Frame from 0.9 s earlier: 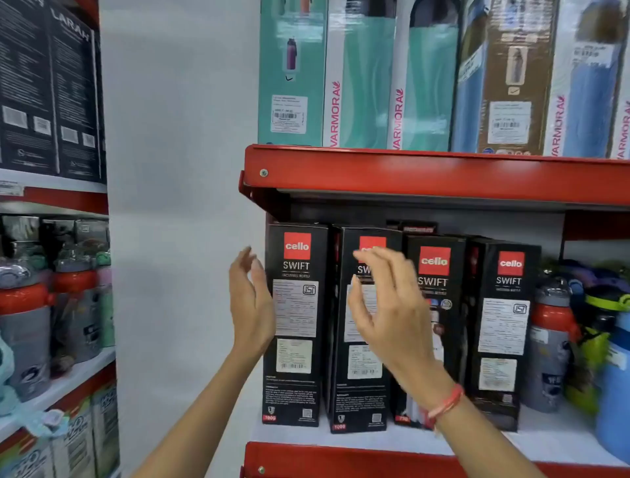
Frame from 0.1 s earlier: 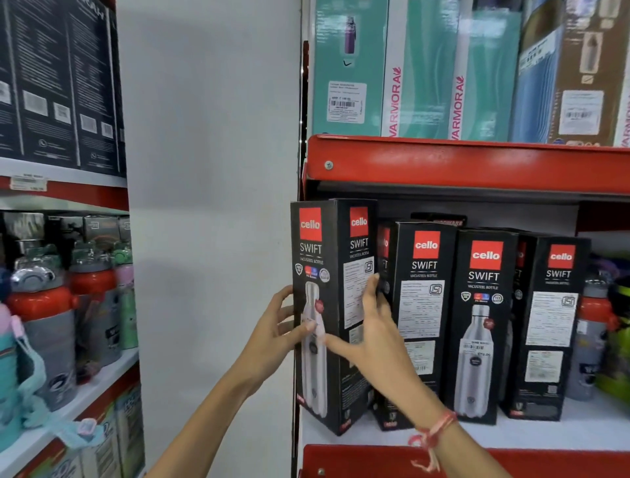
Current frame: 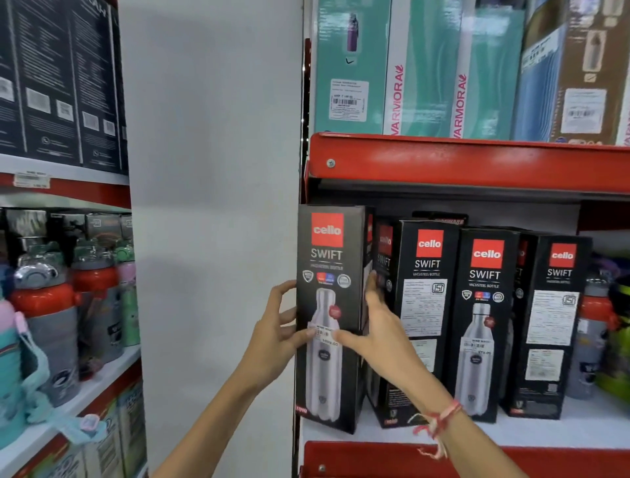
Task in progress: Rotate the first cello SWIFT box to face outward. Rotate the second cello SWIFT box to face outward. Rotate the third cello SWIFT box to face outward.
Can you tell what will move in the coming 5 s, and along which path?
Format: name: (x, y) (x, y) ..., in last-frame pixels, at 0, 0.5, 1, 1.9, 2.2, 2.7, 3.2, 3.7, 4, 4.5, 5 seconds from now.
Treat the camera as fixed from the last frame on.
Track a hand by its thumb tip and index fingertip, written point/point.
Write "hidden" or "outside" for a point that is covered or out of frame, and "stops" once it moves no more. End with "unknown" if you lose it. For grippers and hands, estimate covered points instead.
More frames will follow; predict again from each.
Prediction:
black cello SWIFT bottle box: (333, 317) (342, 314) stops
black cello SWIFT bottle box: (419, 317) (419, 317) (419, 317) (440, 320) (430, 307) (415, 313) stops
black cello SWIFT bottle box: (549, 326) (549, 326) (549, 326) (549, 326) (549, 326) (549, 326) (549, 319) (590, 326) (566, 324) (551, 323) (555, 324)
left hand: (313, 329)/(301, 286) (324, 328)/(310, 276) (338, 324)/(318, 289) (468, 357)/(408, 287) (450, 333)/(395, 280) (420, 337)/(380, 289) (510, 338)/(503, 312) (615, 367)/(535, 305) (583, 357)/(528, 301) (540, 351)/(509, 301) (424, 351)/(423, 331)
right hand: (326, 330)/(368, 265) (350, 328)/(376, 272) (389, 315)/(451, 281) (468, 332)/(478, 258) (444, 308)/(460, 244) (439, 306)/(451, 266) (512, 326)/(586, 296) (614, 338)/(610, 277) (579, 334)/(574, 273) (555, 331)/(560, 284) (471, 343)/(459, 327)

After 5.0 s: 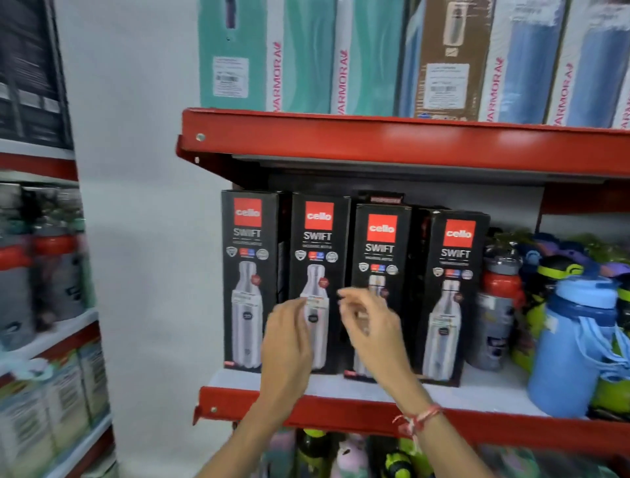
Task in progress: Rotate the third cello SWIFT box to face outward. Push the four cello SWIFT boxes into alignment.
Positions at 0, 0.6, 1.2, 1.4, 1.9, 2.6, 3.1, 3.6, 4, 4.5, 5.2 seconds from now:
black cello SWIFT bottle box: (379, 289) (379, 289) (379, 289) (379, 289) (379, 289) (379, 289) (379, 289) (379, 289) (379, 289) (377, 293) (381, 302)
left hand: (301, 313)/(306, 296) (209, 335)/(214, 306) (206, 359)/(202, 325) (275, 360)/(279, 328) (295, 334)/(284, 324) (296, 335)/(288, 326) (296, 323)/(286, 322) (258, 350)/(282, 378) (252, 351)/(282, 352) (383, 331)/(353, 318) (362, 363)/(348, 347)
right hand: (344, 308)/(338, 293) (242, 355)/(271, 308) (260, 372)/(279, 319) (306, 357)/(325, 320) (327, 347)/(341, 322) (322, 337)/(338, 325) (330, 345)/(340, 329) (335, 361)/(339, 341) (348, 360)/(345, 351) (407, 337)/(405, 326) (421, 365)/(408, 339)

